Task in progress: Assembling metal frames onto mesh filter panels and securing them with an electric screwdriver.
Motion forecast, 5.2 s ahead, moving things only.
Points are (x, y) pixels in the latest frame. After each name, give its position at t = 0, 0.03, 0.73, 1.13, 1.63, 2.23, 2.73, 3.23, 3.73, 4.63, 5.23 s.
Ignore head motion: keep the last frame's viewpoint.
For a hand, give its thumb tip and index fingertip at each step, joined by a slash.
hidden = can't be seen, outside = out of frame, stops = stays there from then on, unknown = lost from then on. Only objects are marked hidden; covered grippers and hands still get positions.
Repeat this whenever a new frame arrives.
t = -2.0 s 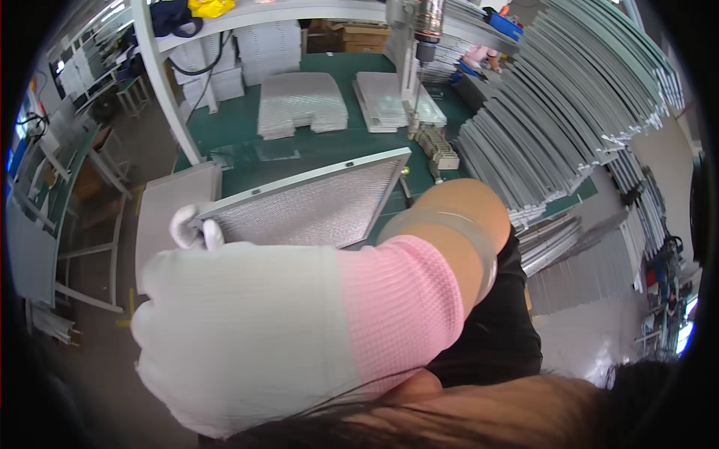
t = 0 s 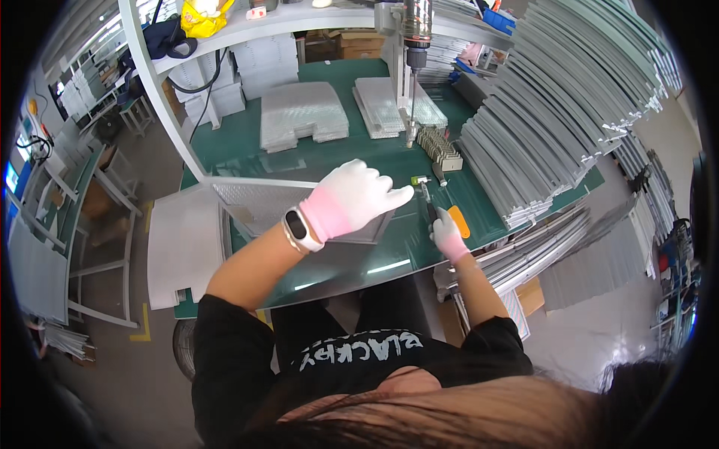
framed mesh filter panel: (286, 208) (287, 204) (293, 202) (293, 201) (296, 199) (295, 196) (297, 190) (292, 191) (287, 207) (364, 291) (376, 300)
small black-handled mallet: (428, 202) (430, 199) (473, 170) (420, 211) stops
orange electric screwdriver with screw feeder: (417, 28) (417, 28) (417, 28) (417, 28) (424, 35) (420, 53) (397, 71) (407, 60) (434, 59) (406, 138) (396, 160)
left hand: (384, 203)/(396, 190) (384, 204)/(396, 188) (397, 188)/(380, 188) (402, 186)/(381, 190) (404, 180)/(388, 185) (399, 179)/(391, 177) (402, 182)/(395, 183) (399, 182)/(392, 176) (384, 224)/(375, 224) (346, 267)/(335, 261) (361, 293)/(350, 286)
right hand: (434, 224)/(438, 206) (438, 224)/(441, 207) (496, 230)/(493, 189) (437, 235)/(436, 211) (450, 1)/outside (425, 1)/(418, 15) (406, 42)/(355, 31) (432, 46)/(369, 21) (452, 2)/(434, 5) (407, 106)/(385, 73) (410, 139)/(381, 98)

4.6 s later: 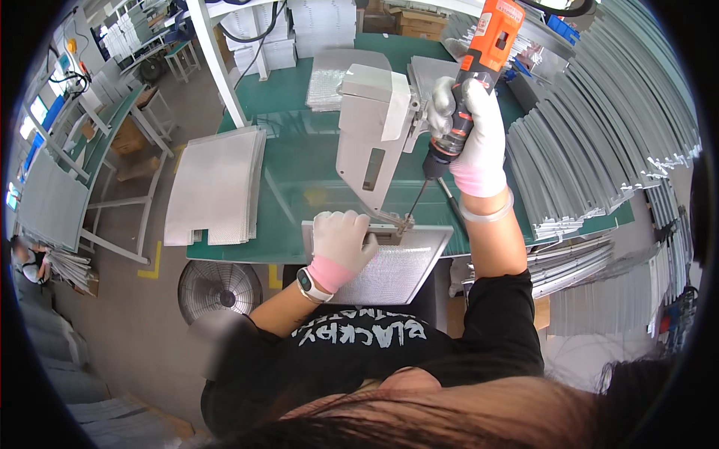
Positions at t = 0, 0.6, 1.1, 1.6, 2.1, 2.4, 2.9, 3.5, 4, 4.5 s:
framed mesh filter panel: (384, 265) (394, 276) (395, 277) (394, 285) (385, 277) (352, 240) (356, 229) (533, 329) (495, 340) (500, 327)
orange electric screwdriver with screw feeder: (463, 112) (451, 133) (429, 159) (437, 177) (458, 108) (508, 9) (492, 7) stops
fine notched mesh sheet: (210, 189) (210, 189) (210, 189) (210, 189) (210, 189) (210, 189) (210, 189) (211, 186) (211, 173) (313, 175)
left hand: (372, 237)/(362, 229) (381, 266)/(371, 256) (384, 267)/(386, 250) (386, 278)/(389, 254) (377, 260)/(364, 251) (357, 178)/(342, 176) (381, 155)/(364, 153) (234, 222)/(204, 214) (210, 207)/(191, 200) (289, 229)/(282, 216)
right hand: (468, 80)/(449, 47) (466, 114)/(442, 70) (436, 159)/(408, 120) (448, 198)/(405, 161) (482, 84)/(442, 61) (494, 14)/outside (470, 131)/(465, 85) (549, 371)/(546, 369) (508, 377)/(500, 380) (517, 335)/(528, 334)

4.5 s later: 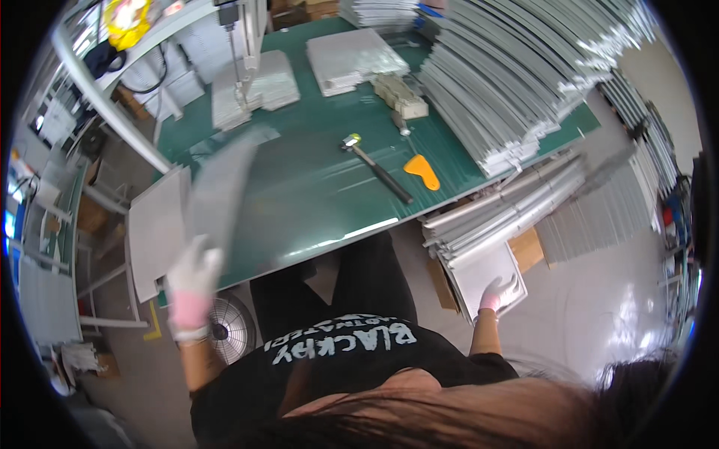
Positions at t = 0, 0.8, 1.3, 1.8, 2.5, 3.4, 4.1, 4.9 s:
fine notched mesh sheet: (222, 196) (261, 200) stops
coarse notched mesh sheet: (258, 84) (253, 82) (245, 47) (241, 70) (272, 178) (263, 190) (273, 205) (272, 199)
left hand: (215, 255)/(208, 245) (232, 107)/(217, 101) (202, 85)/(196, 83) (193, 100)/(188, 88) (225, 264)/(202, 234) (252, 260)/(217, 240) (253, 254)/(236, 232) (256, 251)/(242, 230)
right hand: (503, 279)/(514, 274) (283, 90)/(300, 84) (294, 54)/(300, 31) (296, 58)/(311, 49) (359, 198)/(332, 194) (338, 224)/(349, 178) (331, 228)/(334, 195) (327, 102)/(335, 96)

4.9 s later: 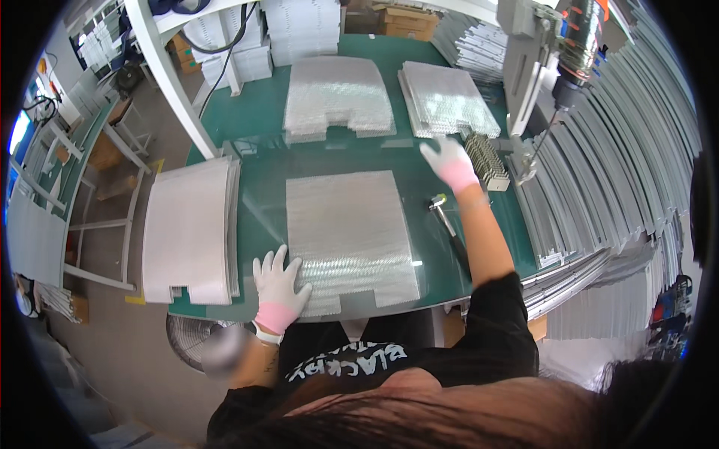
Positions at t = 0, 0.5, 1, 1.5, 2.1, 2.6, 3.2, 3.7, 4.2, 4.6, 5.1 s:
coarse notched mesh sheet: (449, 98) (435, 94) (326, 204) (346, 237) (346, 236) (349, 256) (349, 256) (349, 256) (349, 256) (356, 258) (360, 277)
grey plastic latch: hidden hidden hidden hidden hidden (494, 182) (369, 340) (363, 337) (363, 339) (384, 334) (400, 334)
left hand: (308, 287)/(298, 261) (295, 283)/(282, 255) (289, 273)/(272, 244) (321, 279)/(296, 250) (323, 280)/(299, 248) (322, 304)/(312, 281) (337, 322)/(348, 320) (354, 326)/(360, 334) (349, 335)/(361, 328) (376, 307)/(385, 274) (388, 320)/(395, 293)
right hand: (425, 147)/(432, 142) (438, 90)/(438, 76) (407, 260)/(427, 214) (399, 266)/(413, 233) (397, 266)/(405, 241) (493, 188)/(500, 179) (376, 333)/(367, 327) (382, 317)/(377, 318) (382, 321)/(376, 324) (393, 320)/(376, 325) (399, 311)/(395, 307)

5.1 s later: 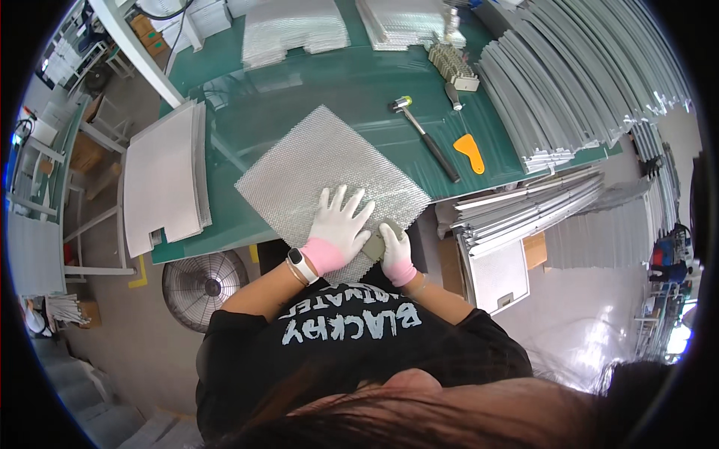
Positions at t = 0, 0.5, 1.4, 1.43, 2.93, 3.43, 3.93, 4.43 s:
coarse notched mesh sheet: (331, 189) (329, 147) (326, 148) (326, 148) (304, 132) (300, 118) (306, 127) (293, 132)
grey plastic latch: (379, 242) (362, 228) (331, 201) (331, 201) (293, 180) (300, 161) (316, 169) (316, 173)
bendable metal frame strip: hidden (520, 213) (395, 298) (400, 304) (398, 262) (387, 258) (401, 246) (406, 253)
left hand: (366, 232)/(370, 201) (351, 210)/(367, 192) (214, 244)/(253, 252) (230, 245)/(267, 253) (333, 173)/(352, 172) (352, 146)/(359, 144) (334, 186)/(351, 179) (246, 192)/(244, 166)
right hand: (380, 225)/(376, 222) (446, 227)/(444, 221) (588, 218)/(576, 215) (592, 213)/(578, 213) (391, 206)/(395, 177) (374, 195)/(372, 167) (363, 151)/(367, 154) (378, 158)/(379, 157)

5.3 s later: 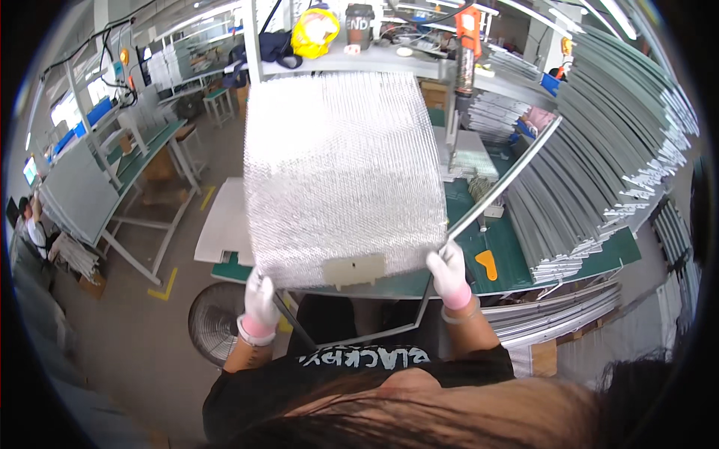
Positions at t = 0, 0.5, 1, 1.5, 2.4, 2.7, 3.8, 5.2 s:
coarse notched mesh sheet: (343, 180) (378, 94) (373, 149) (374, 182) (364, 212) (364, 207) (369, 297) (362, 200)
grey plastic latch: (354, 269) (370, 194) (368, 224) (367, 243) (362, 253) (363, 257) (366, 267) (358, 232)
bendable metal frame strip: (418, 326) (411, 272) (412, 272) (411, 266) (405, 255) (400, 236) (415, 267) (399, 232)
left hand: (272, 272)/(275, 246) (312, 190)/(309, 179) (319, 224)/(319, 215) (314, 189)/(313, 172) (301, 208)/(304, 193) (308, 229)/(310, 229) (314, 289)/(326, 279) (303, 201)/(302, 199)
right hand: (427, 249)/(425, 245) (431, 192)/(444, 207) (419, 226)/(418, 218) (436, 191)/(445, 206) (443, 197)/(440, 187) (451, 216)/(453, 218) (449, 334)/(444, 333) (433, 200)/(430, 197)

